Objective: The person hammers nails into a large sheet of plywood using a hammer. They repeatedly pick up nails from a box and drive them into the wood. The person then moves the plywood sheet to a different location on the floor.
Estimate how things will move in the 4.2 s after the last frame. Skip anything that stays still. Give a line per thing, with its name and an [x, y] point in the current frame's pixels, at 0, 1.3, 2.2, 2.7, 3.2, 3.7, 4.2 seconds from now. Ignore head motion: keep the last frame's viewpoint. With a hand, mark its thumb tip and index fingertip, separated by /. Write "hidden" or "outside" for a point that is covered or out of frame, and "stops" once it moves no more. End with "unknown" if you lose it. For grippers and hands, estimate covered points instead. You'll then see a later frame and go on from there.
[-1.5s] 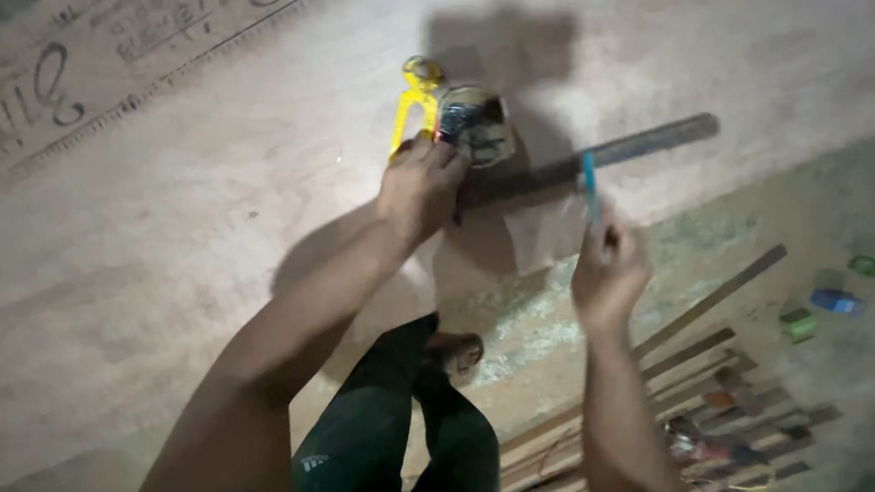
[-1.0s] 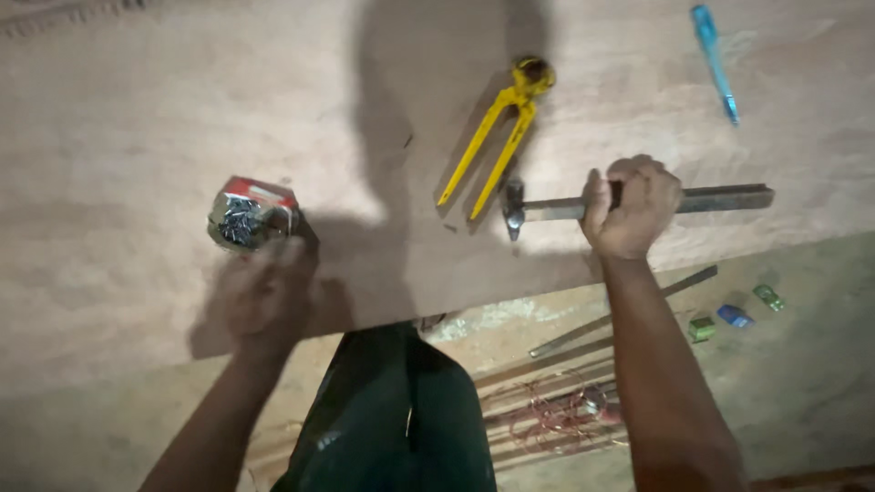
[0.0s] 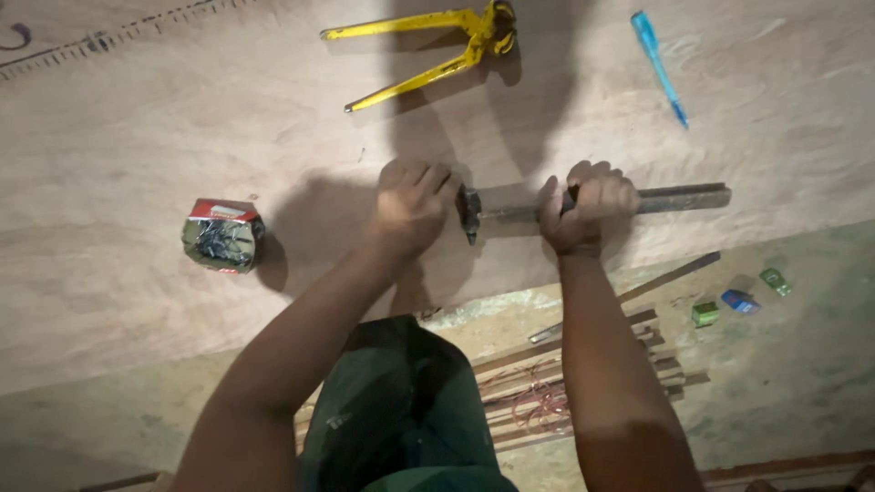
long-handled hammer: [591, 205] [576, 206] hidden hidden [402, 268] [417, 269] [392, 289]
small box of nails: [223, 235] [223, 235] [116, 284] [41, 328] [19, 326] [25, 312] [25, 312]
left hand: [446, 198]/[457, 177] [401, 257]/[404, 242] [129, 305]/[100, 289] [57, 347]/[22, 340] outside outside [71, 223]/[72, 207]

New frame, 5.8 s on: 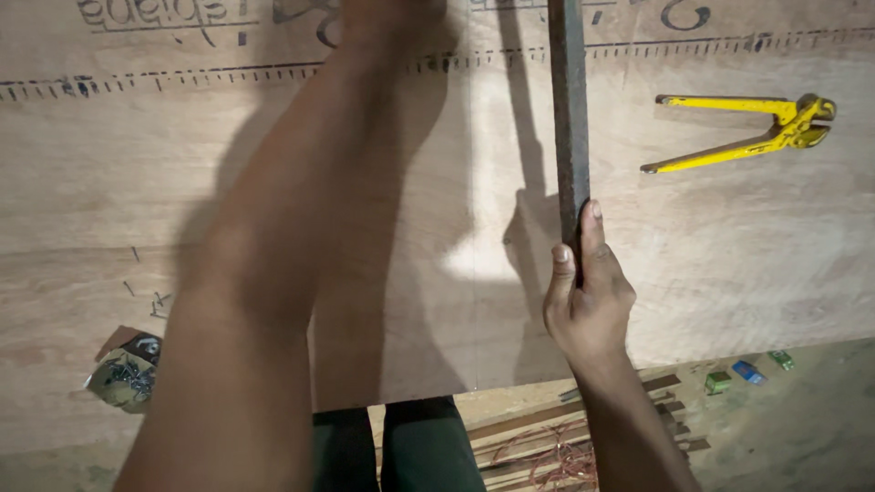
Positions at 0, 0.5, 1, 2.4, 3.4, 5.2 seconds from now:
long-handled hammer: [570, 137] [559, 133] [538, 115] [504, 122] [499, 153] [527, 207]
right hand: [567, 245]/[596, 204] [558, 240]/[584, 198] [554, 243]/[574, 196] [496, 263]/[526, 222] [500, 258]/[525, 212] [514, 291]/[540, 253]

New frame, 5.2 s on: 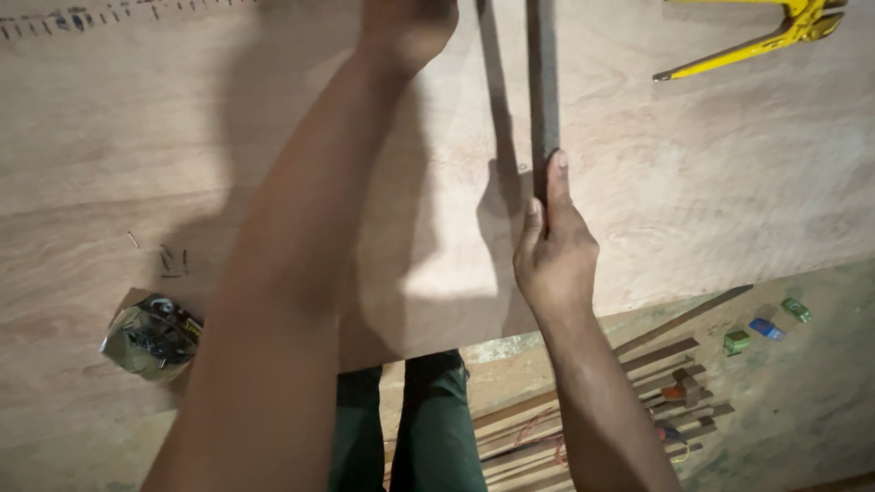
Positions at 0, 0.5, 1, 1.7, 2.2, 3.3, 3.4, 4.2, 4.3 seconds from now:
long-handled hammer: [544, 96] [533, 102] [501, 103] [567, 94] [618, 171] [575, 178] [567, 177] [535, 190] [540, 188]
right hand: [536, 193]/[562, 144] [524, 208]/[549, 165] [492, 192]/[501, 163] [537, 210]/[568, 175] [574, 272]/[589, 254] [574, 276]/[601, 242] [568, 275]/[593, 242] [543, 285]/[558, 247] [547, 285]/[565, 248]

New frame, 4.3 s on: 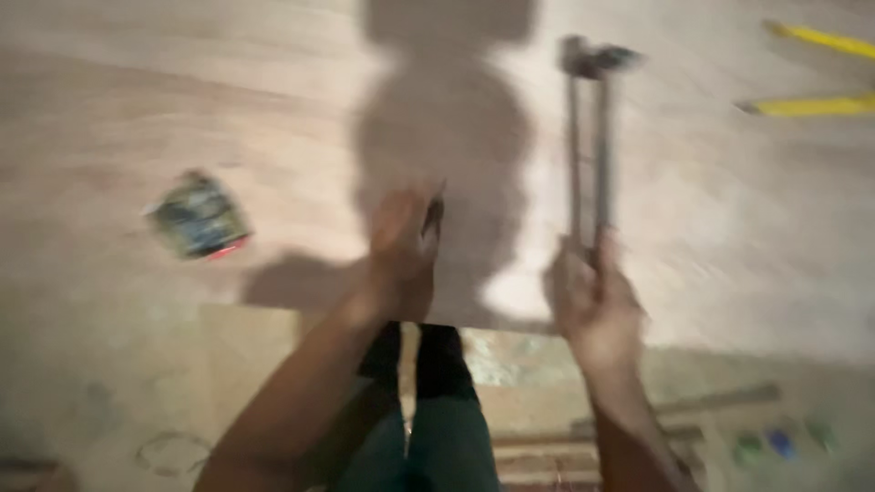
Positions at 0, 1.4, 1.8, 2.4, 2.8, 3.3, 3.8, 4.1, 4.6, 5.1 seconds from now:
long-handled hammer: [603, 178] [632, 182] [604, 189] [632, 304] [610, 287] [583, 277] [586, 291] [587, 283] [574, 278] [569, 268]
left hand: [429, 199]/[436, 178] [356, 192]/[359, 170] [471, 237]/[476, 228] [543, 184]/[550, 172] [528, 180]/[540, 160] [532, 177]/[541, 162] [520, 195]/[525, 182] [359, 288]/[363, 269] [258, 183]/[269, 176] [438, 283]/[438, 267]
right hand: [584, 275]/[610, 244] [589, 272]/[621, 238] [578, 276]/[613, 245] [590, 368]/[632, 355] [578, 355]/[610, 337] [557, 342]/[585, 323] [556, 354]/[577, 334] [552, 344]/[567, 321] [552, 341]/[575, 314] [553, 336]/[573, 312]

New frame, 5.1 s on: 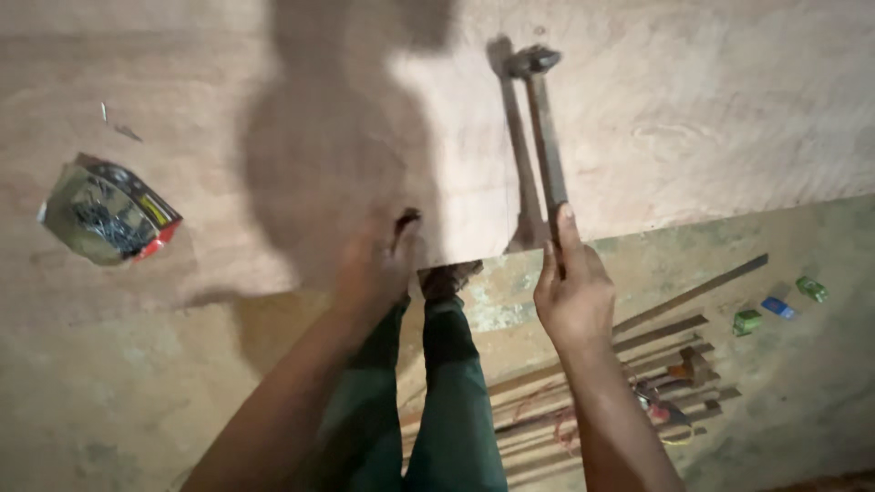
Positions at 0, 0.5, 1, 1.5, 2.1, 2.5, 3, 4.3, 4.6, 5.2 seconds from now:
long-handled hammer: [551, 164] [557, 171] [625, 263] [597, 252] [586, 259] [570, 244] [592, 250] [558, 252] [512, 227] [399, 142]
small box of nails: [108, 210] [108, 210] [108, 210] [108, 210] [108, 210] [108, 210] [108, 210] [108, 210] [108, 210] outside
left hand: [413, 220]/[407, 202] [461, 216]/[466, 205] [499, 169]/[506, 148] [469, 172]/[471, 151] [476, 174]/[496, 130] [499, 163]/[505, 126] [475, 159]/[492, 131] [465, 171]/[478, 135] [341, 207]/[335, 186] [13, 257]/outside
right hand: [551, 244]/[566, 210] [565, 253]/[589, 220] [611, 326]/[650, 299] [593, 316]/[615, 292] [586, 325]/[604, 304] [583, 314]/[593, 284] [586, 312]/[599, 286] [553, 315]/[569, 284] [474, 249]/[472, 263] [363, 180]/[368, 188]

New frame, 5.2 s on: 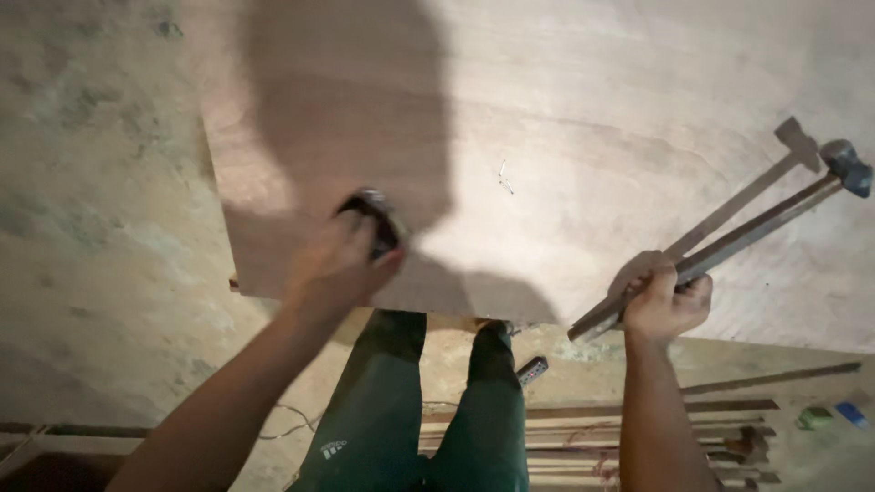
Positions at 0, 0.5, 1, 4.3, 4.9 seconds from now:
long-handled hammer: [725, 247] [716, 253] [724, 251] [587, 11] [556, 2]
small box of nails: [372, 224] [282, 218] stops
left hand: [397, 258]/[371, 223] [330, 232]/[322, 214] [372, 193]/[362, 152] outside [403, 112]/[404, 90]
right hand: [666, 262]/[670, 271] [673, 265]/[669, 271] [674, 266]/[668, 270] [549, 140]/[591, 87] [538, 135]/[554, 75]

